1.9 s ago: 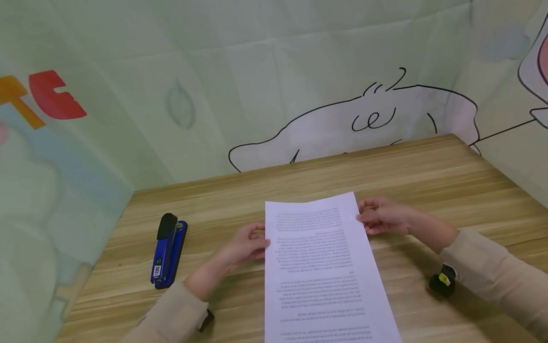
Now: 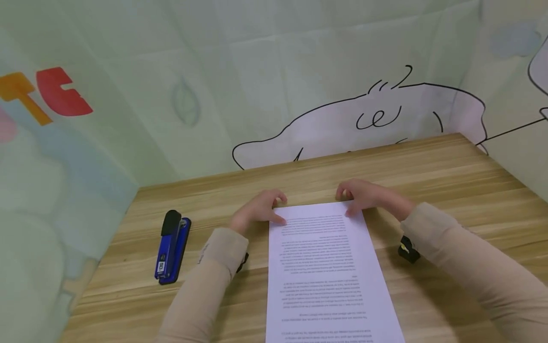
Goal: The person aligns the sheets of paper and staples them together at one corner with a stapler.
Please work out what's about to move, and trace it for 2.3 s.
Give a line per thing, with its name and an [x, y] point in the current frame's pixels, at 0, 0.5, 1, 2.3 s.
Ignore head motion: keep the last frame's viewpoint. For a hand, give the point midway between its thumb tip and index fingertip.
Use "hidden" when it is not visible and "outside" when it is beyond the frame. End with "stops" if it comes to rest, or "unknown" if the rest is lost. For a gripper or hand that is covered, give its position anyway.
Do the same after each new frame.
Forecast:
printed white paper sheets: [326, 280] [326, 280] [325, 278] [315, 262]
left hand: [275, 212] [275, 214] [271, 213] [262, 196]
right hand: [331, 206] [333, 207] [333, 206] [336, 191]

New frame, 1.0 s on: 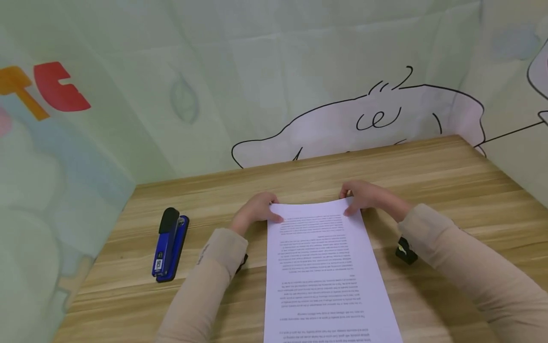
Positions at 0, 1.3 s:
printed white paper sheets: [324, 278] [313, 262]
left hand: [270, 213] [261, 195]
right hand: [332, 206] [336, 191]

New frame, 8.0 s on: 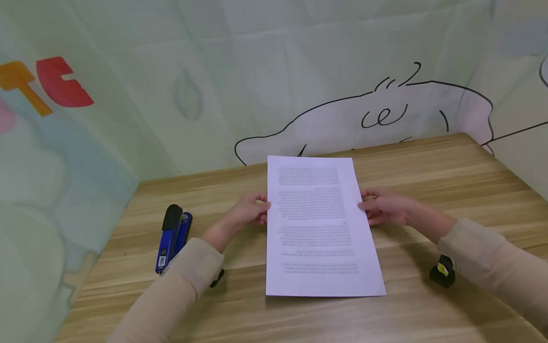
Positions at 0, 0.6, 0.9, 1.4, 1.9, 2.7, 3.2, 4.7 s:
printed white paper sheets: [319, 221] [321, 225] [323, 225] [323, 219] [330, 211] [330, 207] [329, 209] [327, 213]
blue and black stapler: [173, 240] [173, 240] [173, 240] [173, 241] [173, 242] [217, 242] [247, 261] [252, 272]
left hand: [261, 205] [262, 208] [262, 208] [200, 189] [166, 211] [218, 228] [249, 252] [313, 227]

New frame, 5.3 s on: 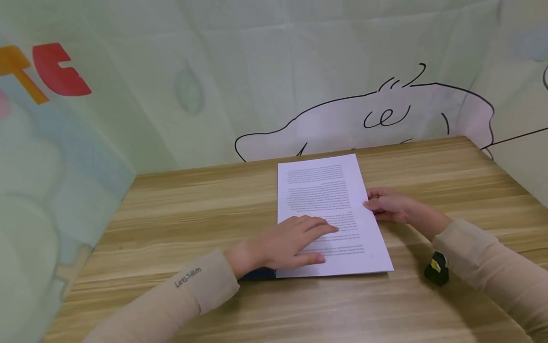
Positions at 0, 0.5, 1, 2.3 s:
left hand: [320, 243] [317, 235] [311, 227] [296, 247]

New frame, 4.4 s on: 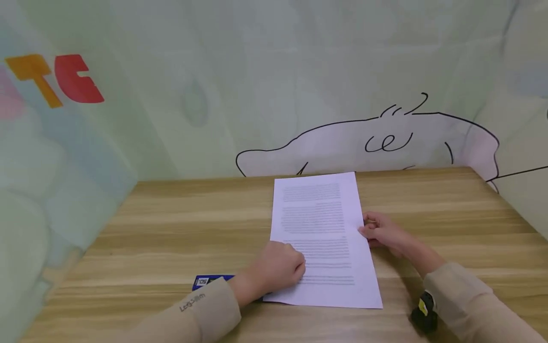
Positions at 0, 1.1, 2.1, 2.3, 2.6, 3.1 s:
blue and black stapler: [230, 285] [234, 290] [228, 268] [221, 248] [211, 237] hidden
left hand: [286, 265] [262, 275] [226, 257] [217, 236] [206, 222] unknown

